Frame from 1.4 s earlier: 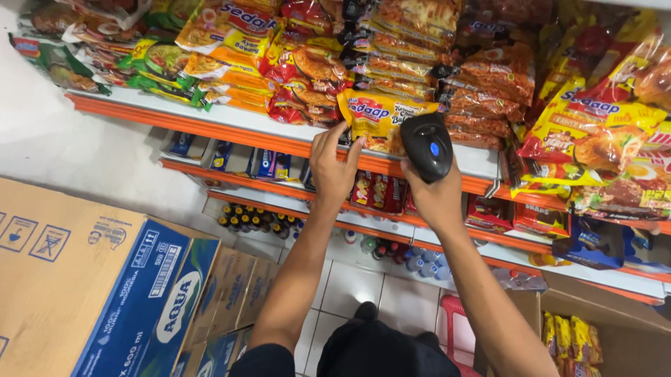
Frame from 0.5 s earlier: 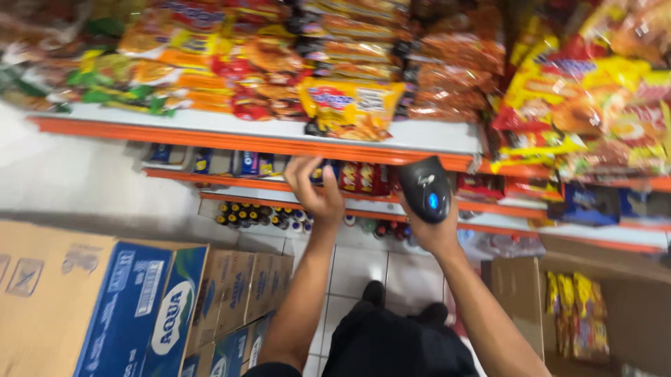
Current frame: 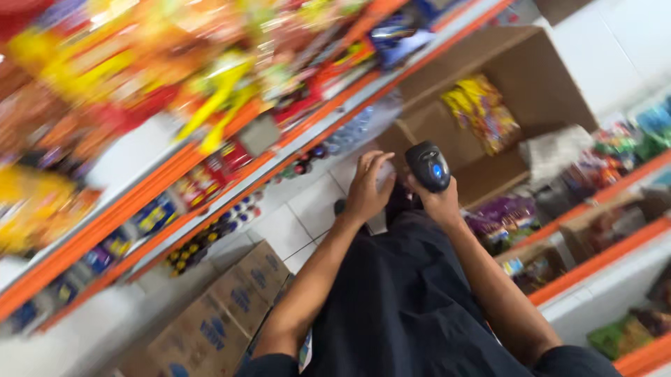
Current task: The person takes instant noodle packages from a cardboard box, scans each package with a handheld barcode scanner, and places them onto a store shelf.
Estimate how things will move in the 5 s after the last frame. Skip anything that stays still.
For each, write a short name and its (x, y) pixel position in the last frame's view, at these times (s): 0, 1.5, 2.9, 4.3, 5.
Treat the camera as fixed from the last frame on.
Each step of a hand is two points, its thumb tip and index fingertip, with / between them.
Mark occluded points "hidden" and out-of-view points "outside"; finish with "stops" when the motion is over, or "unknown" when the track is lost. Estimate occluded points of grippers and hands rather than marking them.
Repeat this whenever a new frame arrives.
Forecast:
black handheld barcode scanner: (428, 167) (492, 139) (444, 154) (413, 145) (360, 207)
orange Sedaap Ayam Bawang noodle packet: (495, 128) (481, 125) (374, 155) (326, 177) (272, 206)
left hand: (392, 176)/(390, 153) (461, 152)/(466, 123) (341, 173)/(348, 162) (349, 189)/(333, 176) (304, 209)/(284, 200)
right hand: (407, 181)/(409, 171) (479, 138)/(480, 140) (416, 171)/(428, 154) (399, 171)/(397, 159) (361, 232)/(360, 228)

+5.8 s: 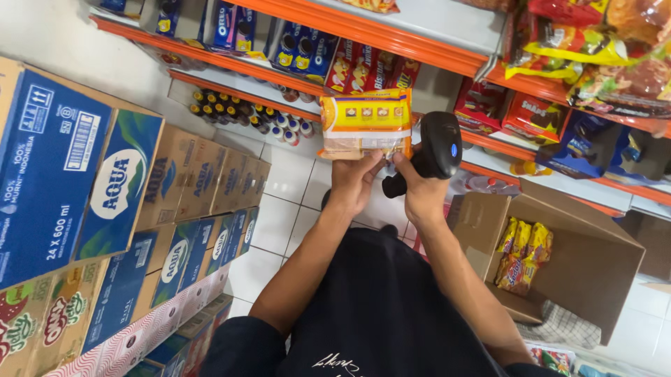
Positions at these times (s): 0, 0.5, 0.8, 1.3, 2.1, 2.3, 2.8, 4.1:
black handheld barcode scanner: (437, 148) (410, 143) (372, 160) (371, 128) outside outside outside (340, 41)
orange Sedaap Ayam Bawang noodle packet: (365, 126) (333, 110) (300, 96) (284, 122) (208, 28) outside outside outside
left hand: (377, 154)/(371, 133) (341, 130)/(333, 116) (314, 115)/(307, 103) (311, 142)/(279, 123) (239, 94)/(193, 47) (187, 24)/outside outside outside
right hand: (395, 157)/(413, 147) (385, 154)/(390, 148) (356, 178)/(357, 179) (339, 153)/(346, 125) (260, 25)/outside outside outside (310, 55)/(315, 44)

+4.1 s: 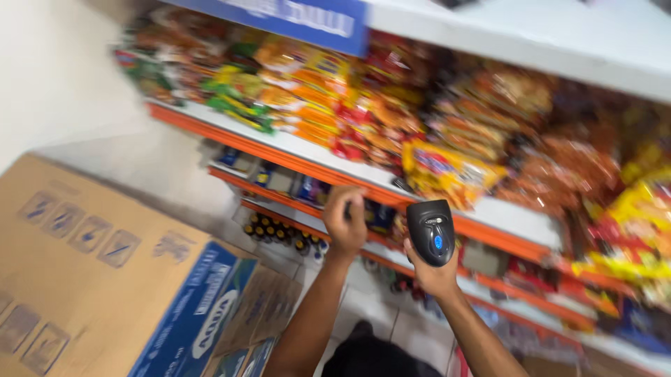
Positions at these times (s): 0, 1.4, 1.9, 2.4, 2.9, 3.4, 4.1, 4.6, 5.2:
black handheld barcode scanner: (431, 231) outside outside outside outside outside outside outside outside
left hand: (358, 194)/(362, 192) outside outside outside outside outside outside outside outside
right hand: (407, 240)/(409, 232) outside outside outside outside outside outside outside outside

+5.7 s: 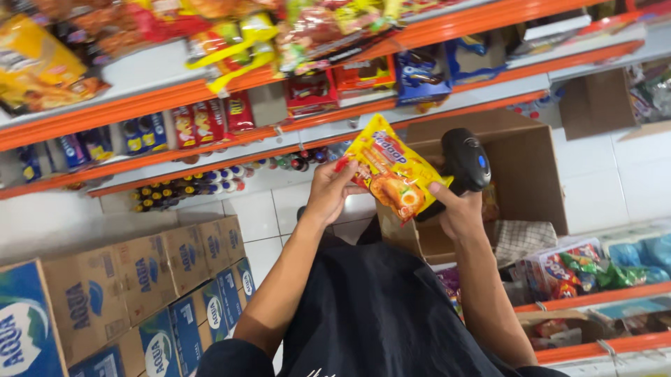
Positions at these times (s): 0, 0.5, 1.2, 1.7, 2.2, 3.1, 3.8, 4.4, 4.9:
black handheld barcode scanner: (464, 161) (363, 147) (157, 128) (27, 97) (46, 74) (56, 71) (334, 162) (478, 204) (478, 188)
yellow and red Sedaap noodle packet: (392, 168) (294, 166) (110, 159) outside outside outside outside hidden hidden
left hand: (354, 162)/(365, 159) (246, 181)/(255, 165) (36, 208)/(13, 177) outside outside outside (293, 164)/(294, 137) (391, 222)/(412, 207) (406, 210)/(417, 208)
right hand: (430, 189)/(451, 152) (333, 174)/(346, 139) (137, 164)/(137, 120) (19, 143)/(15, 95) (36, 106)/(42, 87) (45, 102)/(45, 75) (311, 169)/(318, 153) (468, 200)/(466, 199) (479, 172)/(473, 170)

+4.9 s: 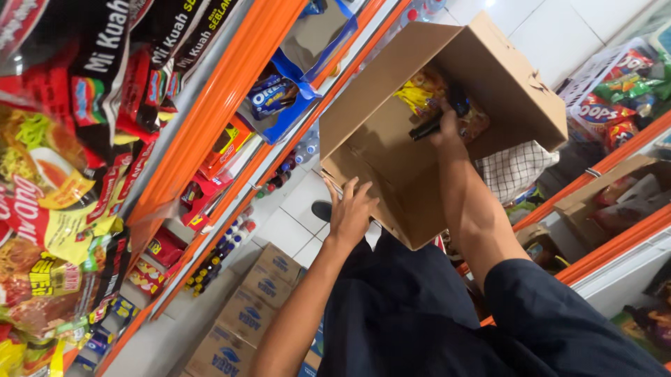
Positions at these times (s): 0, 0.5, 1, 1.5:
black handheld barcode scanner: (451, 108) (453, 99) (453, 106) (441, 174)
yellow Sedaap noodle packet: (420, 92) (421, 87) (418, 91) (400, 172)
left hand: (366, 210)/(377, 200) (365, 208)/(376, 199) (369, 221)/(380, 194) (387, 190)/(375, 148)
right hand: (442, 90)/(434, 91) (441, 81)/(435, 77) (438, 91)/(436, 94) (423, 184)/(425, 179)

